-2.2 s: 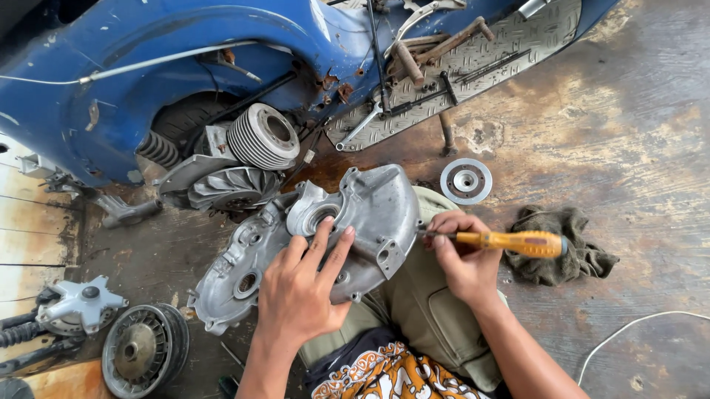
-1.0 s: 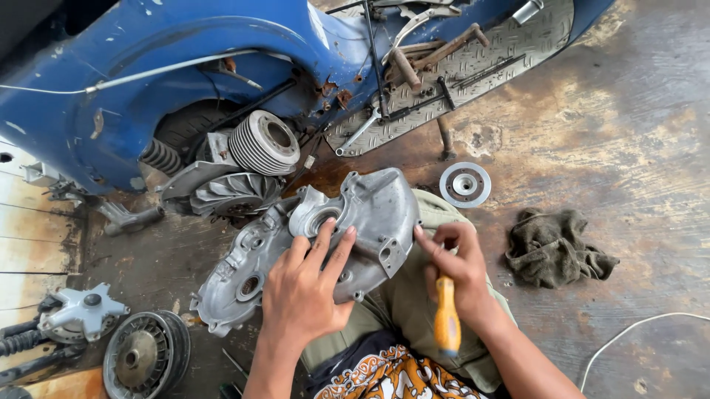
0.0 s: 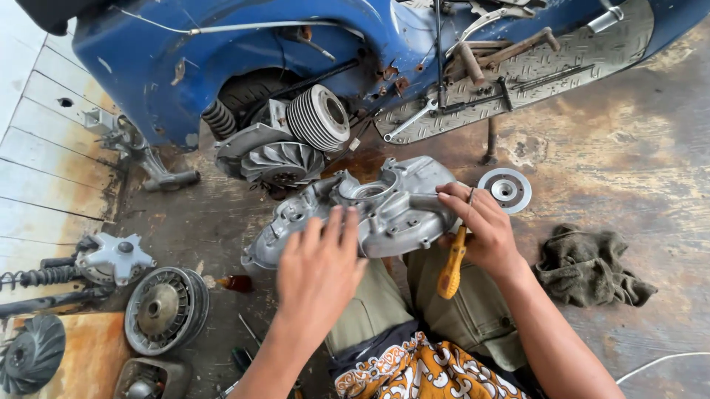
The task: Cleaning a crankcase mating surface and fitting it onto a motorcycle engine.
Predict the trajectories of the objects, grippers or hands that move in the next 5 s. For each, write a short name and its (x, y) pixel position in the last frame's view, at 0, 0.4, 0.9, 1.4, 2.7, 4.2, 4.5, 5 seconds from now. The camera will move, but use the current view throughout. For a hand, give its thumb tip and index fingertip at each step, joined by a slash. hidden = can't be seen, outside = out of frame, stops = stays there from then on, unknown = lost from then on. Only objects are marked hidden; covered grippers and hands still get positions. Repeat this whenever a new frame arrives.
silver aluminium crankcase half: (361, 214) (359, 214) (360, 205) (358, 202) (356, 199) (341, 193) (357, 227) (396, 235)
yellow-handled screwdriver: (455, 255) (459, 250) (477, 283) (424, 275) (433, 266) (497, 219) (500, 183) (500, 208)
left hand: (356, 258)/(352, 209) (330, 265)/(311, 254) (327, 234)/(312, 228) (331, 234)/(314, 230) (333, 234)/(316, 230) (303, 178)/(285, 186) (318, 174)/(309, 172) (398, 154)/(388, 150)
right hand: (431, 232)/(440, 194) (433, 229)/(445, 184) (437, 238)/(419, 220) (382, 240)/(384, 234) (386, 235)/(386, 231) (418, 177)/(424, 170) (434, 207)/(434, 194) (440, 206)/(445, 202)

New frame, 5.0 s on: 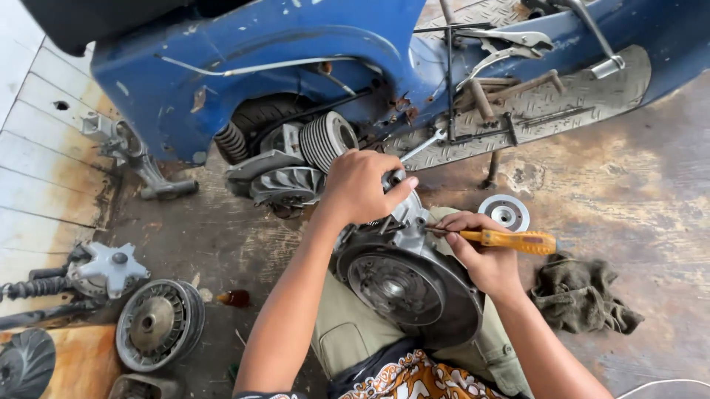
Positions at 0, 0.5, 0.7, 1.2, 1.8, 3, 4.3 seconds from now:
silver aluminium crankcase half: (404, 262) (409, 262) (415, 262) (418, 263) (415, 265) (411, 263) (412, 259)
yellow-handled screwdriver: (501, 238) (499, 242) (511, 250) (512, 250) (500, 240) (515, 239) (494, 236)
left hand: (408, 184)/(397, 178) (413, 182)/(404, 182) (419, 183)/(414, 182) (431, 182)/(427, 167) (438, 186)/(430, 169) (409, 183)/(412, 159) (402, 193)/(410, 157)
right hand: (445, 234)/(449, 230) (448, 241)/(450, 238) (455, 244)/(457, 240) (451, 236)/(456, 233) (444, 231)/(449, 227) (463, 220)/(465, 218) (440, 229)/(447, 226)

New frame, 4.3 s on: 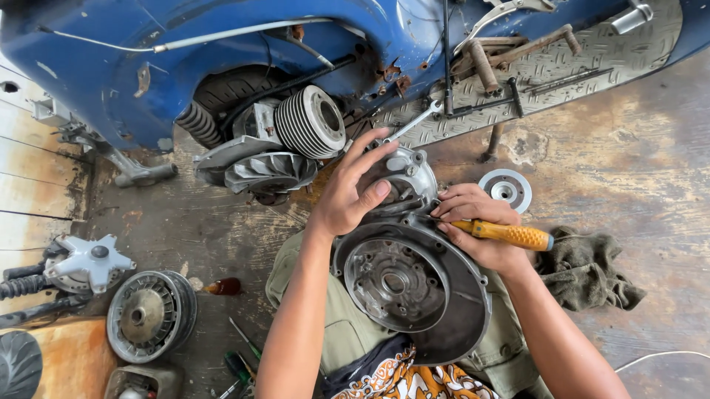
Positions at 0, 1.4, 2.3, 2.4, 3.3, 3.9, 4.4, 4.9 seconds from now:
yellow-handled screwdriver: (497, 232) (506, 233) (536, 257) (501, 260) (560, 231) (511, 246) (482, 244) (478, 232)
left hand: (392, 188)/(401, 143) (390, 186)/(400, 144) (387, 191)/(399, 147) (389, 190)/(400, 147) (386, 187)/(398, 147) (388, 211)/(387, 143) (367, 188)/(389, 146) (383, 231)/(400, 183)
right hand: (436, 224)/(444, 221) (444, 220)/(451, 220) (481, 215)/(467, 218) (466, 229)/(446, 221) (520, 197)/(496, 193) (479, 216)/(463, 205) (454, 222)/(438, 198) (446, 218)/(434, 192)

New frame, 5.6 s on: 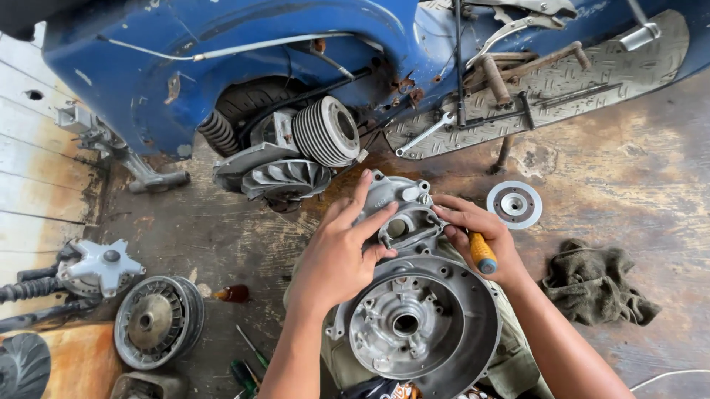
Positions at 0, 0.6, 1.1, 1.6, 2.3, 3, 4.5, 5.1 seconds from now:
yellow-handled screwdriver: (478, 246) (471, 241) (473, 244) (460, 283) (453, 281) (449, 280) (436, 282) (430, 279)
left hand: (393, 253)/(396, 209) (362, 252)/(365, 249) (376, 250)/(377, 208) (376, 253)/(382, 215) (374, 255)/(383, 213) (373, 254)/(381, 211) stops
right hand: (446, 227)/(433, 211) (440, 226)/(427, 211) (442, 225)/(428, 212) (452, 251)/(424, 229) (454, 246)/(429, 216) (445, 246)/(421, 223) (429, 256)/(401, 230) (426, 250)/(397, 228)

